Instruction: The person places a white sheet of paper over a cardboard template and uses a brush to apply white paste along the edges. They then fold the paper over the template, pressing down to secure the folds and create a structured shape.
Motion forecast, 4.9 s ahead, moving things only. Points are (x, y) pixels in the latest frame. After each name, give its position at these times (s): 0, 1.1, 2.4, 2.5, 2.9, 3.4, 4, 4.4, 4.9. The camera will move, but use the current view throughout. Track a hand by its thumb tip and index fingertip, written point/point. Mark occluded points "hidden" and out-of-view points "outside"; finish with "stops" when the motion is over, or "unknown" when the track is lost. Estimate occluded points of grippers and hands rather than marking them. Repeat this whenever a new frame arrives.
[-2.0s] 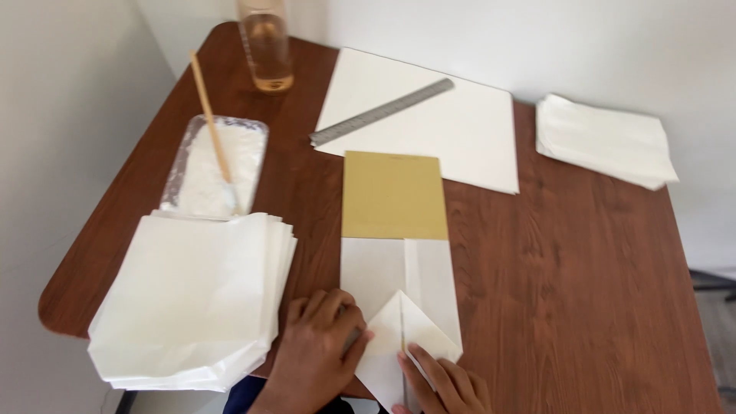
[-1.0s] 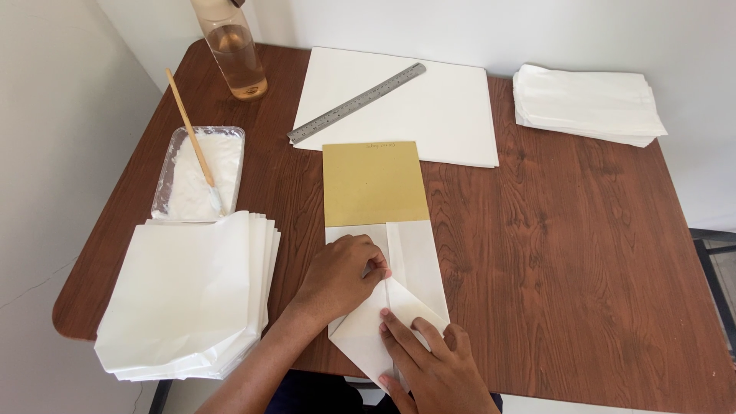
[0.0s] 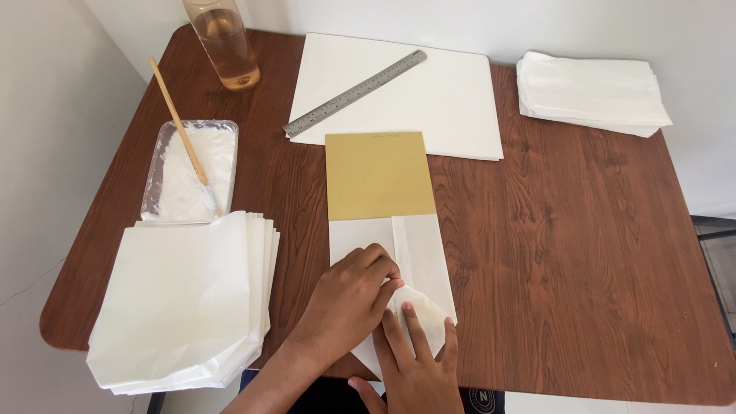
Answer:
left hand: (395, 280)/(390, 287) (374, 292)/(369, 292) (363, 311)/(372, 286) (361, 310)/(370, 290) (360, 307)/(368, 293) (357, 306)/(364, 301) (359, 307)/(366, 306) (387, 322)/(364, 315) (390, 327)/(364, 310)
right hand: (348, 377)/(378, 320) (424, 328)/(408, 313) (399, 306)/(395, 302) (399, 309)/(394, 306) (395, 313)/(394, 316) (396, 320)/(394, 323) (388, 350)/(390, 332) (408, 322)/(404, 315) (410, 303)/(416, 270)

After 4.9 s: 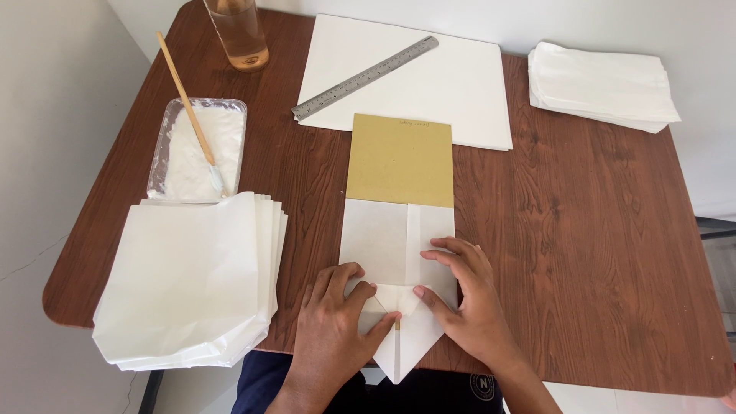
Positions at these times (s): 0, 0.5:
right hand: (416, 287)/(423, 255) (404, 305)/(410, 267)

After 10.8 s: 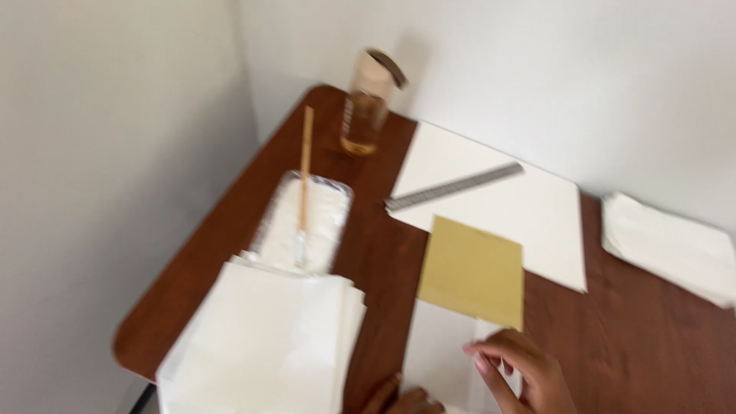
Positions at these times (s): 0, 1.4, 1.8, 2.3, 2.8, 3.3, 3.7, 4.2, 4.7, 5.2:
folded white paper bag: (454, 362) outside outside outside outside outside stops
left hand: outside/(441, 409) outside outside outside outside outside outside outside outside outside
right hand: (472, 358)/(458, 347) outside outside outside outside outside outside outside outside outside

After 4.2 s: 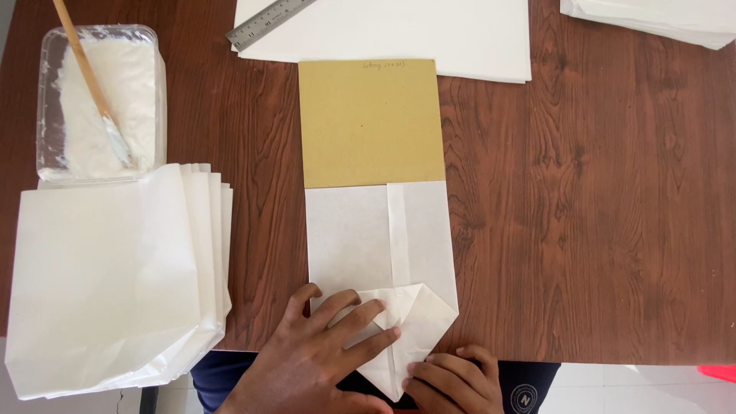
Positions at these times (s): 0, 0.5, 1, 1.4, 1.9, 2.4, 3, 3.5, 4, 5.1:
left hand: (397, 407)/(393, 331) (379, 385)/(370, 376) (380, 371)/(369, 378) (372, 354)/(360, 358) (379, 347)/(360, 351) (372, 332)/(359, 344) (375, 322)/(359, 290) (379, 328)/(361, 299) (390, 326)/(360, 301) (369, 357)/(365, 312)
right hand: (411, 385)/(406, 380) (419, 371)/(409, 380) (411, 370)/(410, 375) (405, 353)/(408, 349) (397, 340)/(403, 341) (394, 334)/(400, 335) (399, 335)/(430, 317) (399, 330)/(427, 285) (407, 349)/(427, 290) (401, 351)/(408, 295)

